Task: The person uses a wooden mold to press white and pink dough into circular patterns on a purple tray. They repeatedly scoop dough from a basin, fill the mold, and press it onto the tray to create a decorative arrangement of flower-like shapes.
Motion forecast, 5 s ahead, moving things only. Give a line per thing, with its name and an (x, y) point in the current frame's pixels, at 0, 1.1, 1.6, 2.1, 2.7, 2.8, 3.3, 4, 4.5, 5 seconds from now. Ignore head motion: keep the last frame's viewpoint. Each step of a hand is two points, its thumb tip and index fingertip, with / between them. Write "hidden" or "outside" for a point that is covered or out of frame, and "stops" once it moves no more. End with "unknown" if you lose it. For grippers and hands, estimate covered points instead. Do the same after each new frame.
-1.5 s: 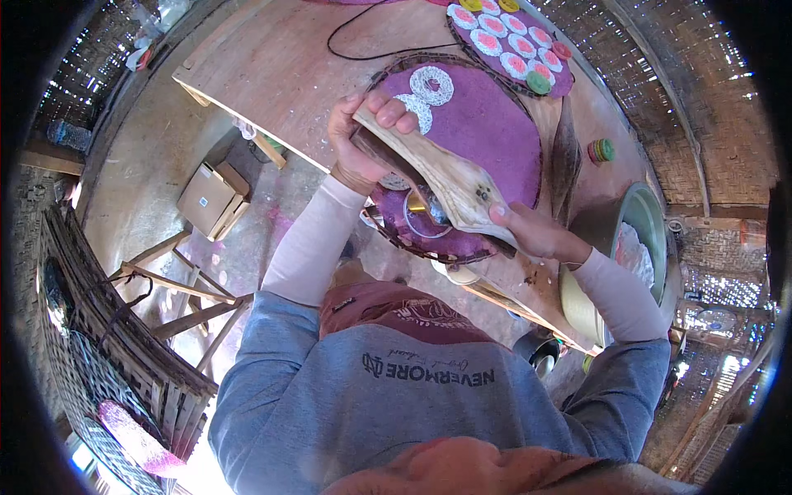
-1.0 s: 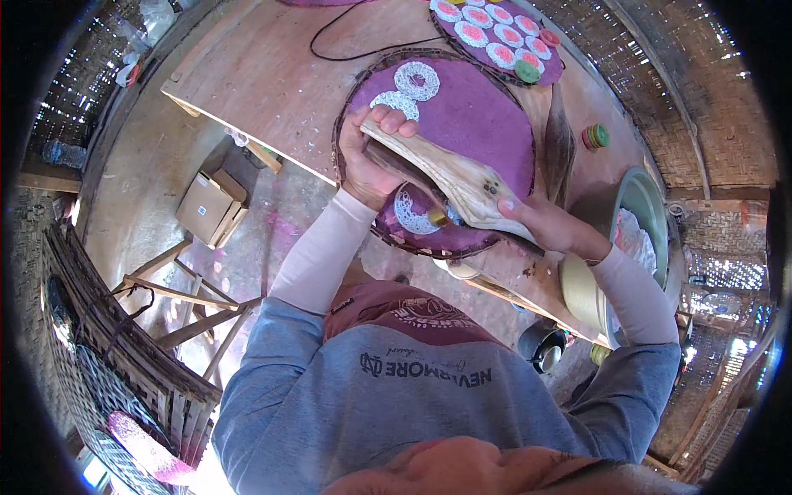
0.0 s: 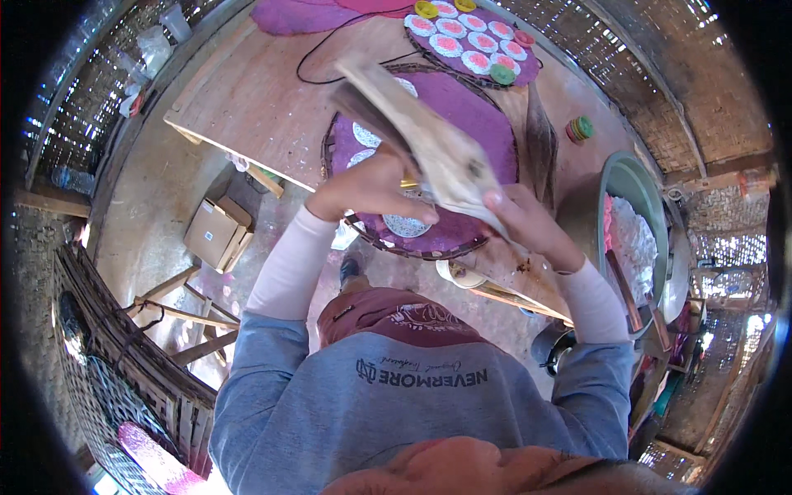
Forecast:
pale wooden plunger with white piston: (441, 155) (353, 148) (348, 142) (348, 128) (508, 224) (540, 206) (601, 261) (567, 97) (579, 114) (639, 175)
dark wooden mold with brass cylinder: (406, 158) (348, 185) (345, 176) (349, 161) (473, 183) (495, 186) (447, 213) (441, 110) (517, 168) (624, 227)
white plastic ring: (406, 215) (406, 214) (408, 212) (460, 204) (458, 212) stops
wooden-handled dough spatula: (660, 324) (660, 324) (660, 324) (660, 324) (660, 324) (660, 324) (660, 324) (660, 324) (662, 309) (648, 307)
left hand: (432, 215)/(441, 150) (376, 182)/(360, 146) (375, 176)/(359, 142) (375, 161)/(362, 132) (503, 220)/(527, 188) (486, 187)/(504, 156) (429, 241)/(445, 208) (528, 92)/(481, 22) (561, 112)/(551, 74) (639, 200)/(638, 159)
right hand: (489, 192)/(479, 218) (439, 239)/(426, 217) (409, 245)/(412, 190) (450, 232)/(483, 174) (620, 101)/(592, 79) (588, 79)/(581, 61) (620, 200)/(659, 163) (640, 222)/(648, 215) (663, 318)/(661, 320) (644, 310)/(637, 304)

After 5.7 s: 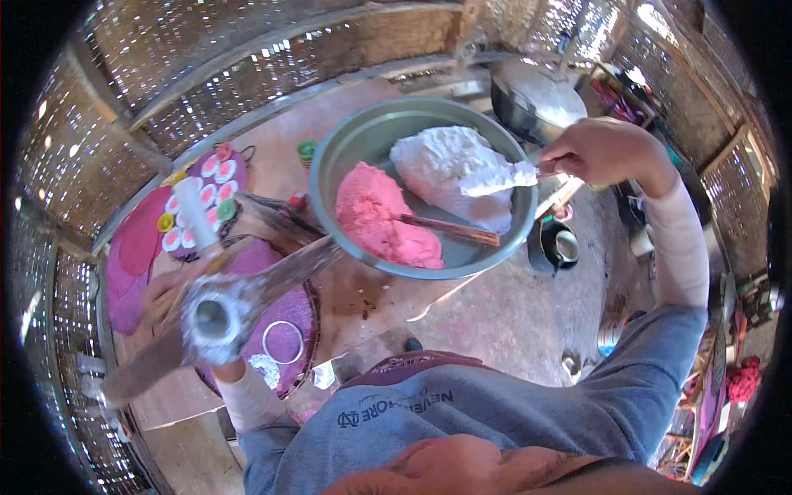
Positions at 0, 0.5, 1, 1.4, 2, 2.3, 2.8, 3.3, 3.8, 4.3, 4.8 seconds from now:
pale wooden plunger with white piston: (204, 247) (196, 223) (165, 234) (157, 225) (168, 220) (179, 205) (229, 272) (252, 335) (254, 309) (251, 326) (265, 304)
dark wooden mold with brass cylinder: (215, 318) (254, 268) (211, 239) (194, 234) (221, 227) (214, 218) (134, 299) (161, 308) (226, 354) (254, 350) (256, 340)
wooden-handled dough spatula: (532, 172) (296, 270) (251, 238) (229, 276) (272, 261) (318, 247) (500, 163) (521, 180) stops
left hand: (228, 289)/(204, 264) (268, 269)/(246, 243) (217, 235)/(190, 215) (162, 239)/(166, 213) (231, 215)/(203, 213) (217, 206)/(192, 193) (156, 292)/(134, 247) (174, 310)/(164, 275) (248, 353)/(217, 336) (272, 357)/(246, 337) (264, 348)/(229, 330)
right hand: (563, 170)/(548, 168) (363, 257)/(346, 238) (344, 245)/(323, 208) (290, 311)/(263, 278) (324, 280)/(310, 252) (386, 275)/(368, 250) (504, 158)/(508, 161) (283, 286)/(217, 337) (246, 355)/(239, 251) (251, 372)/(238, 286) (297, 347)/(293, 351)

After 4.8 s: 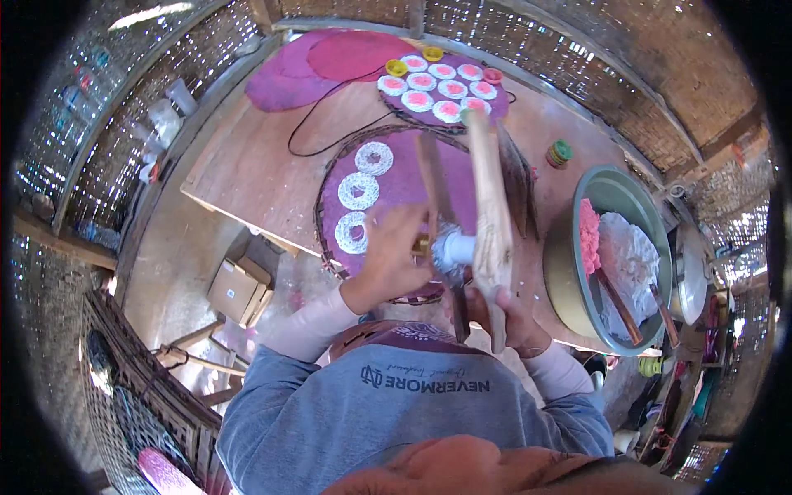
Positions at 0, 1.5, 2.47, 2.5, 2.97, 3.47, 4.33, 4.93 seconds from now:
pale wooden plunger with white piston: (490, 229) (426, 195) (352, 222) (353, 222) (373, 220) (355, 229) (315, 155) (352, 140)
dark wooden mold with brass cylinder: (443, 245) (388, 209) (332, 237) (333, 237) (352, 233) (339, 246) (296, 181) (331, 167)
white plastic ring: (437, 259) (437, 259) (437, 259) (437, 259) (437, 259) (437, 259) (373, 250) (369, 209)
left hand: (434, 255)/(425, 212) (317, 127)/(316, 106) (267, 170)/(279, 167) (268, 171)/(279, 169) (292, 170)/(297, 174) (275, 182)/(290, 181) (325, 186)/(316, 160) (355, 170)/(345, 152)
right hand: (500, 290)/(456, 281) (443, 240)/(422, 232) (395, 235)/(410, 275) (394, 236)/(409, 276) (408, 237)/(440, 265) (389, 243)/(427, 272) (371, 271)/(380, 221) (406, 158)/(390, 162)

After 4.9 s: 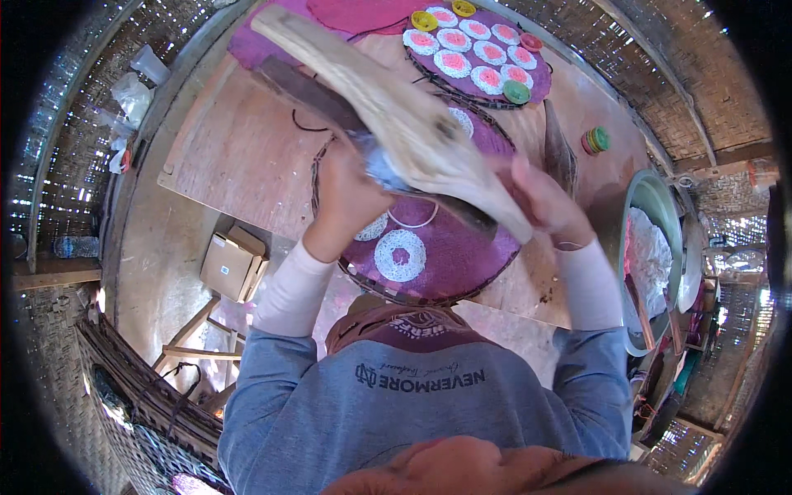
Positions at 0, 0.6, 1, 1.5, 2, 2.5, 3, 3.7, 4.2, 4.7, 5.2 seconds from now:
pale wooden plunger with white piston: (408, 127) (430, 168) (421, 171) (436, 169) (431, 179) (367, 126) (348, 133) (342, 116) (387, 165) (565, 308) (603, 211)
dark wooden mold with brass cylinder: (377, 161) (412, 193) (404, 196) (408, 182) (412, 202) (374, 184) (333, 167) (338, 152) (430, 191) (451, 272) (485, 315)
white plastic ring: (413, 205) (413, 205) (413, 205) (413, 205) (413, 205) (411, 201) (411, 203) (455, 175) hidden hidden hidden
left hand: (411, 168)/(395, 141) (308, 95)/(334, 109) (310, 103)/(322, 123) (330, 102)/(334, 126) (314, 118)/(349, 110) (390, 153)/(371, 117) (379, 153)/(354, 122) (367, 138)/(349, 113) (415, 202)/(426, 157) (441, 289)/(454, 255) (501, 313)/(531, 277)
right hand: (493, 171)/(454, 159) (475, 175)/(464, 217) (461, 179)/(472, 223) (471, 176)/(500, 211) (471, 187)/(495, 228) (420, 216)/(409, 187) (418, 218)/(414, 178) (442, 189)/(481, 140) (589, 123)/(535, 105) (570, 245)/(614, 185) (688, 237)/(682, 235)

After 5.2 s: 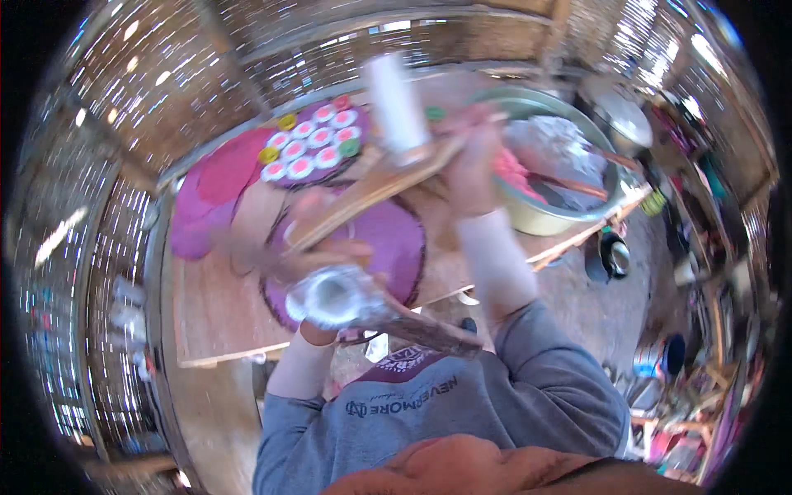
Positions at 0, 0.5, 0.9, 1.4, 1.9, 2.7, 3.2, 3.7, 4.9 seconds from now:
pale wooden plunger with white piston: (394, 171) (373, 137) (396, 149) (414, 152) (373, 143) (341, 132) (319, 125) (369, 153) (365, 190)
dark wooden mold with brass cylinder: (334, 297) (339, 258) (387, 226) (401, 212) (394, 204) (388, 161) (371, 143) (263, 174) (313, 264)
wooden-handled dough spatula: (618, 160) (588, 148) (605, 152) (601, 181) (608, 133) (445, 164) (451, 172) (604, 166) (610, 165)
left hand: (341, 288)/(349, 255) (353, 173)/(292, 184) (383, 169)/(347, 173) (404, 161)/(368, 160) (390, 184)/(373, 164) (388, 153)/(374, 133) (335, 137)/(334, 128) (293, 139)/(274, 124) (329, 270)/(313, 249)
right hand: (478, 102)/(466, 109) (590, 148)/(590, 149) (626, 149)/(624, 153) (613, 181)/(608, 180) (638, 139)/(624, 132) (486, 191)/(478, 173) (466, 206)/(461, 187) (600, 161)/(602, 163) (357, 242)/(355, 159)

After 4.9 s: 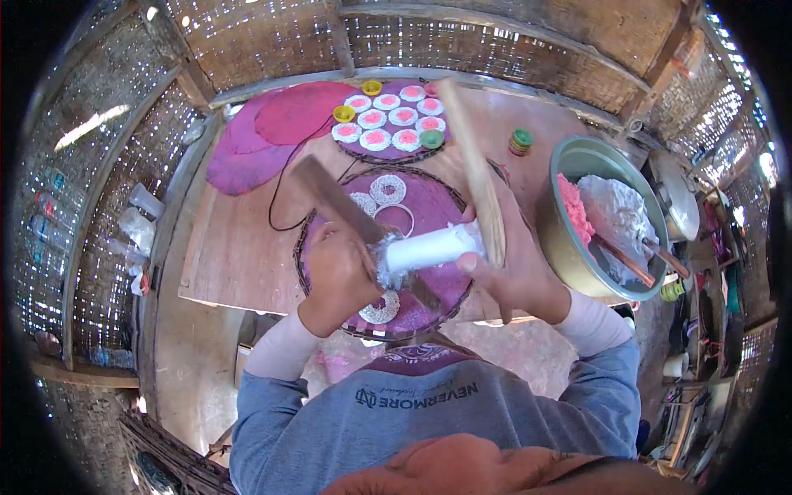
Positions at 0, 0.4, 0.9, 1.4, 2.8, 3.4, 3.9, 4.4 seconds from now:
pale wooden plunger with white piston: (483, 210) (444, 209) (418, 170) (407, 157) (385, 189) (402, 154) (342, 161) (349, 161)
dark wooden mold with brass cylinder: (381, 254) (407, 248) (400, 201) (394, 188) (363, 200) (383, 176) (337, 194) (343, 194)
left hand: (395, 266)/(387, 238) (417, 262)/(405, 241) (421, 217)/(407, 192) (280, 139)/(329, 102) (302, 161)/(317, 160) (392, 191)/(381, 165) (362, 194)/(343, 176) (361, 203)/(346, 181)
right hand: (458, 261)/(479, 171) (436, 257)/(454, 181) (443, 200)/(437, 181) (447, 159)/(433, 199) (416, 194)/(449, 212) (434, 160)/(429, 185) (390, 245)/(383, 239) (406, 222)/(400, 206)

